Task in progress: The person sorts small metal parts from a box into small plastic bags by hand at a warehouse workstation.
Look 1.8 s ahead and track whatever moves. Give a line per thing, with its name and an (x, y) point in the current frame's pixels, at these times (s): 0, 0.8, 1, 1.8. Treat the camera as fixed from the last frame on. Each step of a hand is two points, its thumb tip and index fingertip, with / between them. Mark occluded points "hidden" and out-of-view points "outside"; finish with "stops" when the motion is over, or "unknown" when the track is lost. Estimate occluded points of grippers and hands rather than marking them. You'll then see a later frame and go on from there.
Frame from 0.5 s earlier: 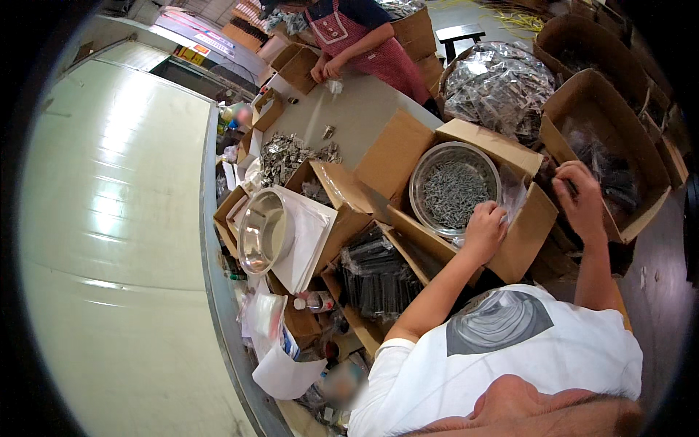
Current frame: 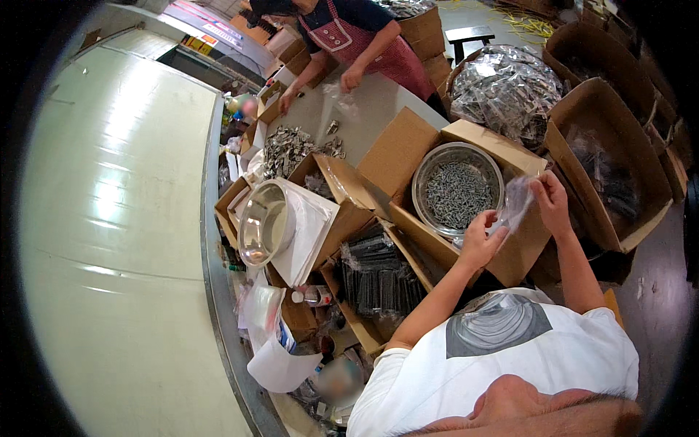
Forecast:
small clear plastic bag: (513, 204) (426, 269) (416, 284) (414, 302)
left hand: (505, 233)/(496, 215) (436, 275)/(443, 274) (424, 282)/(429, 280) (415, 308)/(416, 313)
right hand: (533, 181)/(535, 188) (447, 291)/(436, 279) (439, 282)/(430, 275) (415, 292)/(406, 294)

